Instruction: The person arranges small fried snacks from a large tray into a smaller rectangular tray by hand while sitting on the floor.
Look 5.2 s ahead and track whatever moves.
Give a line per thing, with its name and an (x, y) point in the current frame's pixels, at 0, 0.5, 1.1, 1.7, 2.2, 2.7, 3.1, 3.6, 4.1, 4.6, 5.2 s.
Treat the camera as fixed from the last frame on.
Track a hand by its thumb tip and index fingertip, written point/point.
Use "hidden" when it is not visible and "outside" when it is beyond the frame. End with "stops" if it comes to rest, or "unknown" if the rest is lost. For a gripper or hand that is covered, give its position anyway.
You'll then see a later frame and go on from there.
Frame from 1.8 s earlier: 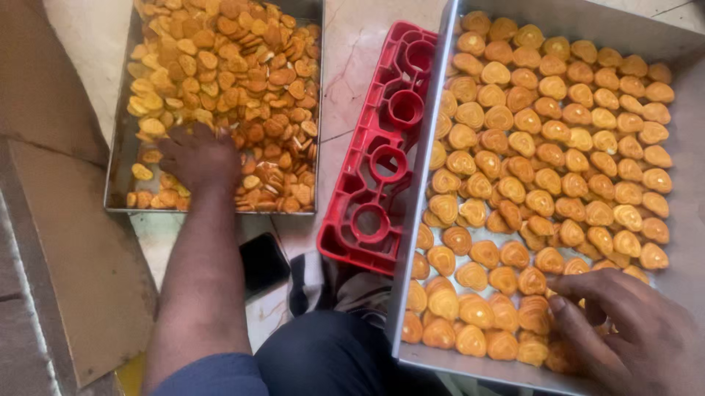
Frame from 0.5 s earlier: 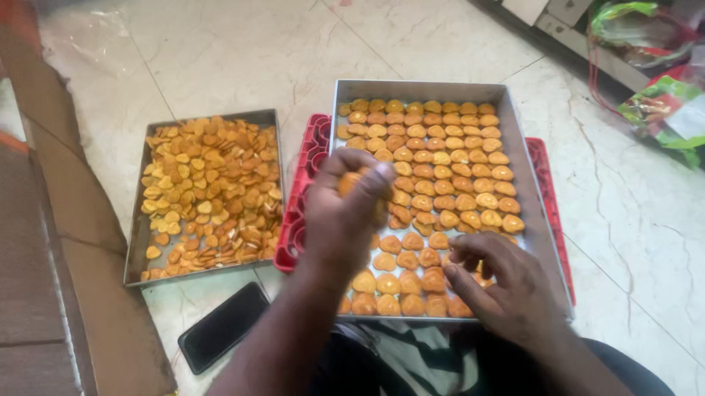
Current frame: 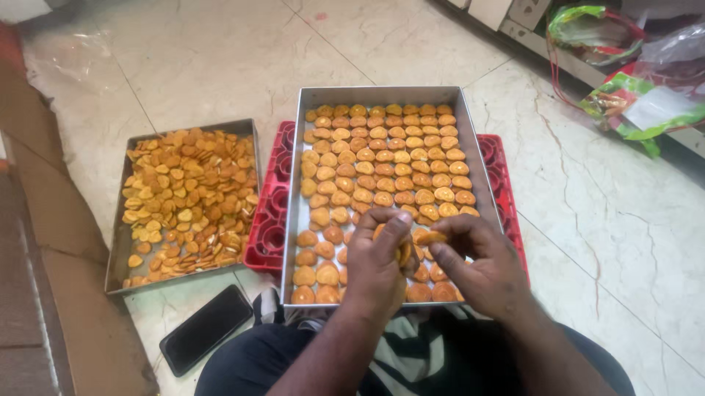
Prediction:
handful of heart-shaped biscuits: (394, 242) (364, 240) (366, 242) (386, 241) (403, 248) (407, 252) (412, 263) (399, 243) (386, 246) stops
heart-shaped orange biscuit: hidden hidden hidden hidden hidden hidden hidden (455, 214) (438, 251) stops
left hand: (402, 216)/(399, 216) (357, 208)/(356, 206) (358, 207)/(362, 208) (363, 204)/(392, 214) (410, 217)/(418, 218) (426, 228)/(436, 222) (431, 241)/(443, 222) (398, 214)/(402, 216) (393, 218)/(391, 216) stops
right hand: (433, 245)/(436, 227) (447, 260)/(448, 250) (424, 272)/(424, 263) (413, 260)/(414, 230) (416, 239)/(409, 238) (426, 242)/(415, 223) (432, 241)/(417, 223) (472, 212)/(455, 208) (450, 252)/(438, 237) (451, 266)/(449, 254) (451, 273)/(440, 260)

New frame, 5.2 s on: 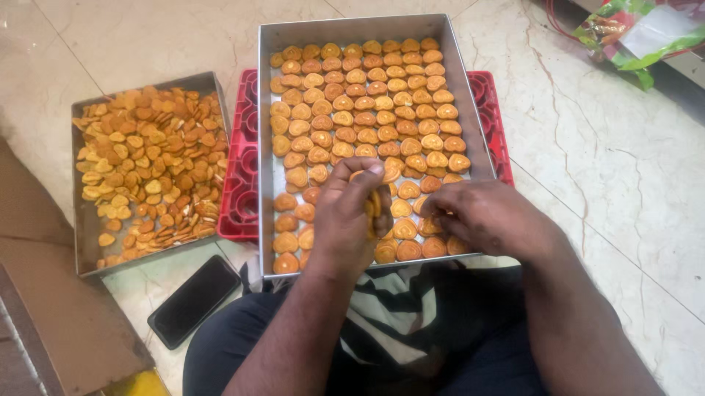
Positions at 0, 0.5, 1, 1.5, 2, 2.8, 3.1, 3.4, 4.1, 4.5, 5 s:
handful of heart-shaped biscuits: (371, 201) (373, 201) (388, 212) (390, 210) (388, 208) (388, 208) (383, 205) (390, 211) stops
heart-shaped orange biscuit: (423, 206) (423, 205) (434, 205) (445, 204) stops
heart-shaped orange biscuit: hidden hidden (416, 204) (461, 185) (454, 220) stops
heart-shaped orange biscuit: hidden hidden hidden hidden hidden hidden hidden hidden (420, 195) (476, 219) (474, 220)
left hand: (376, 170)/(376, 166) (378, 169)/(378, 168) (400, 189)/(402, 188) (402, 187)/(403, 184) (401, 189)/(401, 182) (400, 186)/(399, 182) (358, 160)/(392, 175) (374, 170)/(391, 177) (386, 168)/(388, 178) (393, 176)/(388, 183) (394, 174)/(390, 181)
right hand: (441, 224)/(430, 211) (437, 226)/(428, 216) (429, 216)/(410, 179) (469, 193)/(471, 176) (451, 219)/(450, 202) (455, 223)/(451, 214) (448, 217)/(453, 203) (396, 225)/(398, 194) (435, 206)/(427, 187) (481, 210)/(479, 200) (474, 207)/(480, 205)

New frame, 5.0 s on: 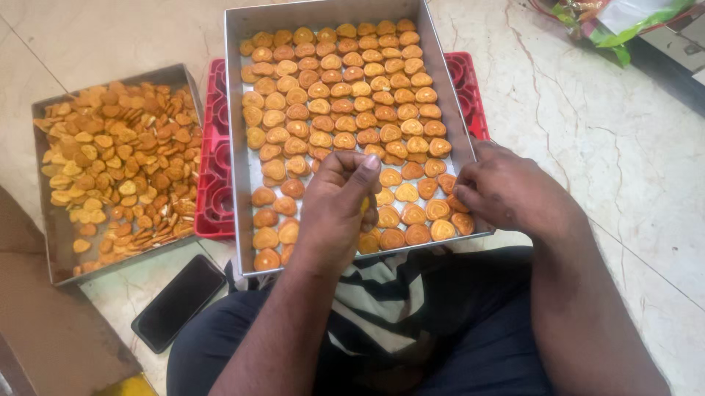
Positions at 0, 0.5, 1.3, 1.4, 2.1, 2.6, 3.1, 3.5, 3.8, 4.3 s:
handful of heart-shaped biscuits: (366, 201) (357, 190) hidden hidden (176, 171) (182, 175) hidden hidden hidden hidden
heart-shaped orange biscuit: hidden hidden hidden (251, 170) (256, 209) (249, 215) (227, 222) stops
heart-shaped orange biscuit: hidden hidden hidden hidden hidden hidden hidden (271, 159) (282, 187) (283, 205)
left hand: (372, 159)/(369, 166) (323, 141)/(364, 159) (255, 173)/(240, 115) (192, 142)/(189, 113) (111, 125)/(162, 129) (127, 130)/(171, 140) (166, 131)/(219, 145) (167, 137)/(221, 148) (155, 128)/(214, 138) (174, 126)/(212, 141)
right hand: (458, 189)/(465, 187) (464, 196)/(467, 192) (263, 181)/(261, 156) (255, 166)/(257, 153) (254, 207)/(258, 198) (252, 218)/(251, 209) (229, 206)/(212, 168) (254, 169)/(262, 155) (289, 187)/(294, 175) (285, 206)/(281, 195)

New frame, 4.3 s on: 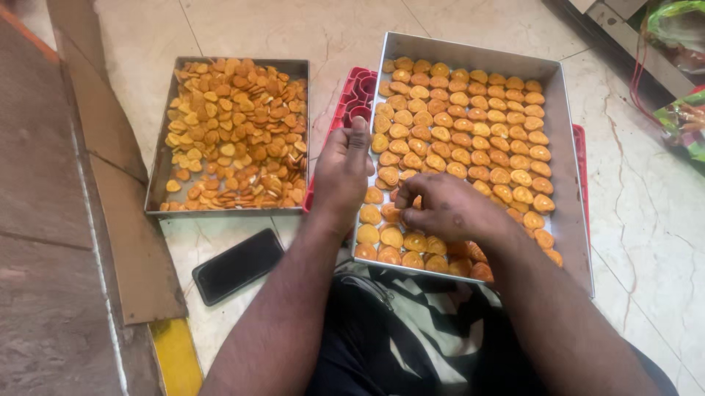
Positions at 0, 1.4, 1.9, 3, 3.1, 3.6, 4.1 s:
heart-shaped orange biscuit: hidden (377, 196) (422, 196) (421, 201) hidden hidden hidden
heart-shaped orange biscuit: hidden hidden hidden (371, 172) (376, 173) (449, 199) (448, 207)
left hand: (358, 122)/(369, 143) (343, 130)/(374, 140) (341, 124)/(368, 136) (325, 127)/(376, 131) (329, 126)/(384, 125) (361, 135)/(393, 133) (356, 133)/(394, 137)
right hand: (408, 217)/(403, 206) (380, 207)/(374, 191) (430, 198)/(425, 177) (413, 209)/(410, 198) (405, 197)/(404, 176) (457, 199)/(456, 189) (453, 225)/(448, 214)

